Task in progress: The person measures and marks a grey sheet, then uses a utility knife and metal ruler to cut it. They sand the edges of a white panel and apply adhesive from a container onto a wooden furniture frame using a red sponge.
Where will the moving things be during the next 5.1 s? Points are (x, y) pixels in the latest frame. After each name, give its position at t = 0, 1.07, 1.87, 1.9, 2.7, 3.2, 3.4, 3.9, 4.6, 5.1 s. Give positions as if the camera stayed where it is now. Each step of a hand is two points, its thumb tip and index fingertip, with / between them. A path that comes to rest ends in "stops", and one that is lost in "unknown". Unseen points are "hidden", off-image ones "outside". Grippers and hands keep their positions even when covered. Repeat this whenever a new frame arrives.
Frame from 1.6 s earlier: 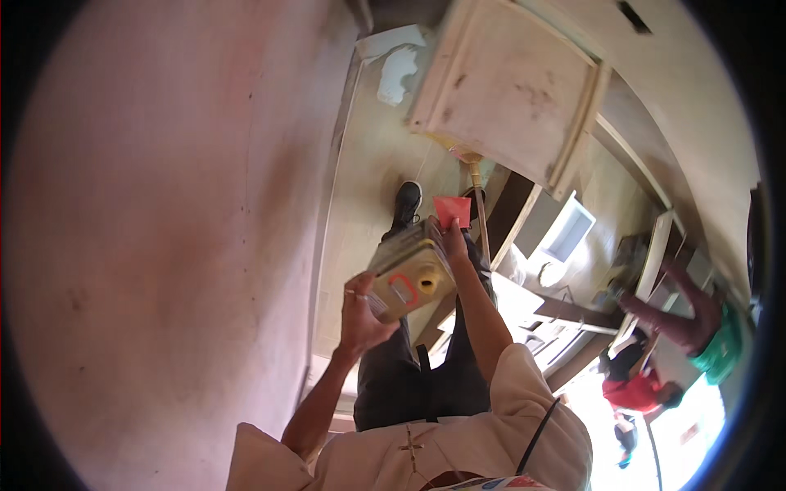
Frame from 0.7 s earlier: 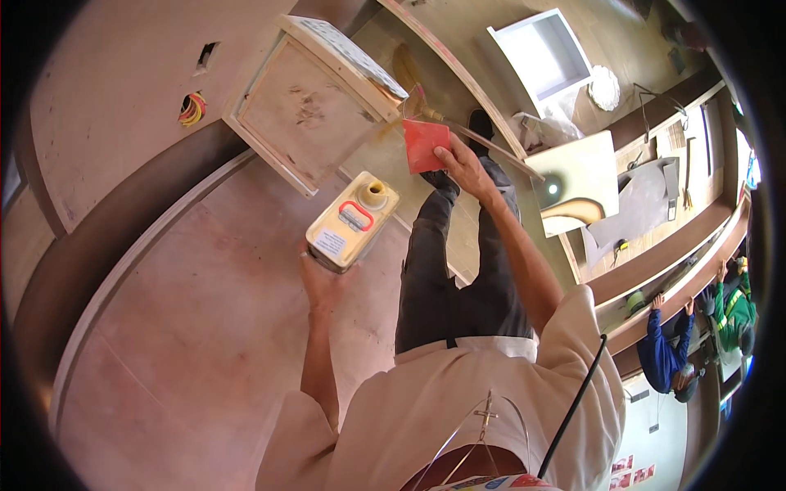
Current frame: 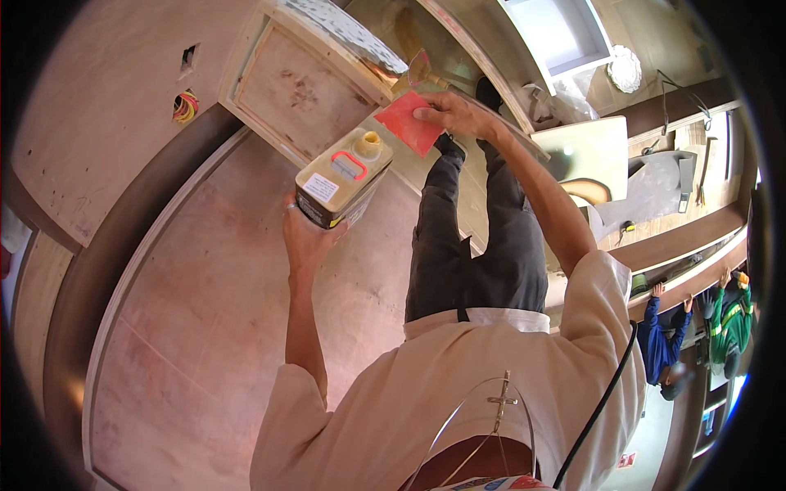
black and yellow adhesive can: (344, 179) (345, 186) (350, 189) (350, 190) (357, 185) (348, 173) (322, 154) (249, 142) (218, 106) (224, 121)
red flat spreader: (411, 122) (402, 132) (402, 134) (402, 135) (415, 124) (416, 121) (400, 108) (371, 37) (353, 46) (387, 39)
left hand: (346, 220)/(306, 192) (340, 224)/(304, 194) (344, 228)/(310, 197) (344, 228)/(310, 197) (356, 227)/(319, 195) (352, 214)/(321, 182) (335, 201)/(314, 174) (260, 178)/(243, 155) (230, 132)/(218, 115) (236, 153)/(221, 141)
right hand: (415, 114)/(405, 108) (401, 122)/(391, 121) (402, 126)/(393, 127) (402, 126)/(393, 126) (416, 109)/(403, 110) (417, 109)/(397, 108) (405, 87)/(386, 91) (378, 40)/(379, 38) (365, 50)/(366, 50) (391, 39)/(393, 37)

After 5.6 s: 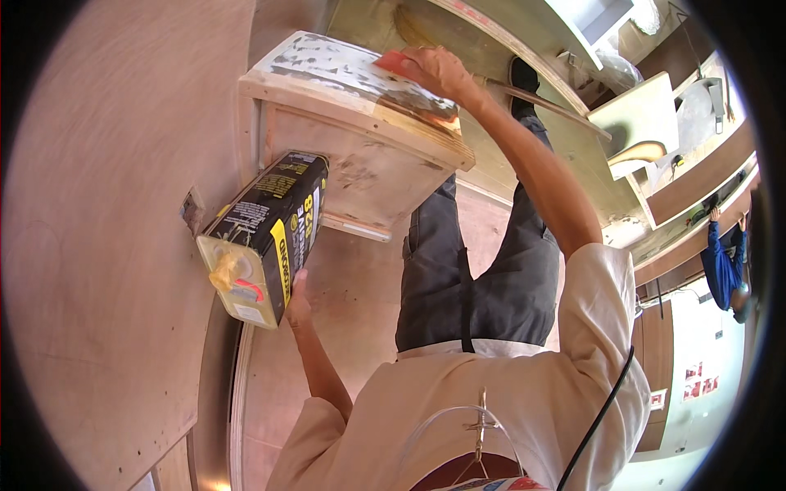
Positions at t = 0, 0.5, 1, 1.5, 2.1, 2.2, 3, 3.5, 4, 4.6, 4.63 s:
red flat spreader: (395, 63) (420, 112) (407, 68) (414, 78) (438, 90) (451, 94) (440, 76) (466, 80) (392, 61) (390, 51) (395, 51)
left hand: (301, 271)/(282, 262) (300, 273)/(295, 268) (296, 281)/(279, 273) (296, 285)/(286, 275) (300, 277)/(294, 266) (300, 274)/(294, 262) (306, 261)/(293, 248) (305, 263)/(295, 250) (301, 277)/(277, 268) (285, 278)/(264, 268) (286, 278)/(265, 269)
right hand: (405, 62)/(403, 57) (441, 104)/(433, 96) (421, 71)/(416, 62) (433, 80)/(416, 73) (461, 91)/(440, 88) (473, 97)/(454, 93) (460, 81)/(444, 73) (483, 84)/(464, 78) (414, 62)/(396, 58) (407, 44)/(392, 49) (411, 45)/(395, 50)

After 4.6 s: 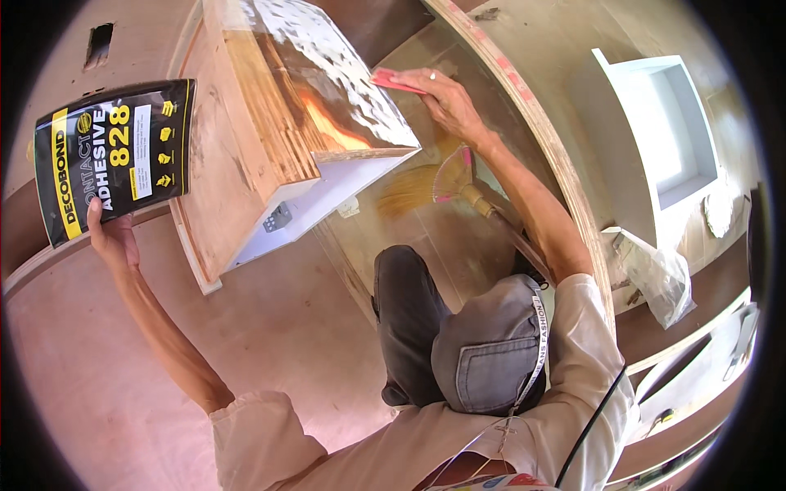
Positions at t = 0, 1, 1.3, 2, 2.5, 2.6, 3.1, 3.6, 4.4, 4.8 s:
red flat spreader: (398, 81) (394, 88) (428, 98) (428, 131) (434, 149) (453, 157) (445, 162) (373, 77) (418, 158) (429, 158)
left hand: (94, 201)/(100, 182) (93, 191)/(99, 171) (94, 190)/(99, 169) (95, 187)/(97, 167) (93, 186)/(97, 167) (92, 188)/(96, 168) (94, 188)/(99, 167) (96, 186)/(100, 164) (99, 184)/(106, 164) (108, 185)/(109, 162)
right hand: (424, 91)/(397, 75) (422, 100)/(394, 84) (447, 124)/(425, 101) (459, 144)/(429, 128) (456, 162)/(434, 141) (474, 166)/(453, 146) (475, 166)/(449, 147) (408, 82)/(385, 69) (435, 170)/(405, 146) (475, 176)/(452, 142)

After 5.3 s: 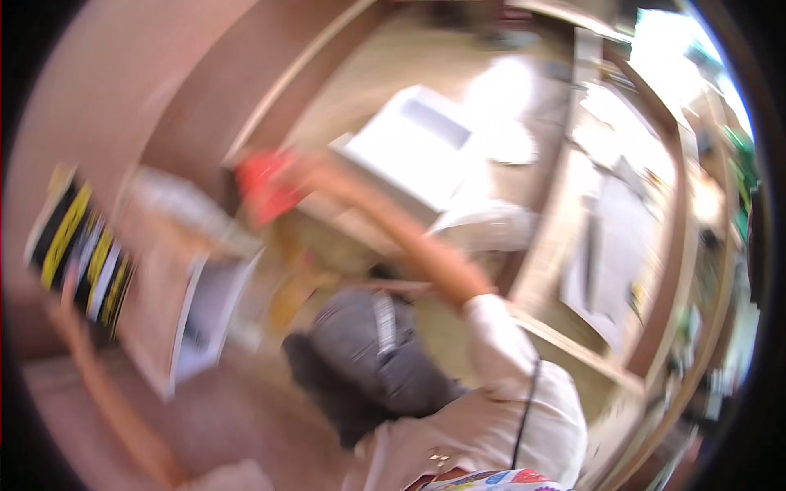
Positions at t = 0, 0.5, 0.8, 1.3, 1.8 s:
black and yellow adhesive can: (81, 255) (78, 247) (63, 254) (76, 270) (78, 258)
red flat spreader: (267, 184) (223, 185) (174, 173) (157, 224) (147, 233)
left hand: (74, 277)/(58, 262) (74, 291)/(61, 250) (50, 297)/(41, 233) (60, 307)/(52, 246) (60, 292)/(57, 236)
right hand: (274, 180)/(266, 179) (235, 170)/(233, 167) (183, 143)/(184, 151) (156, 199)/(161, 205) (149, 214)/(149, 220)

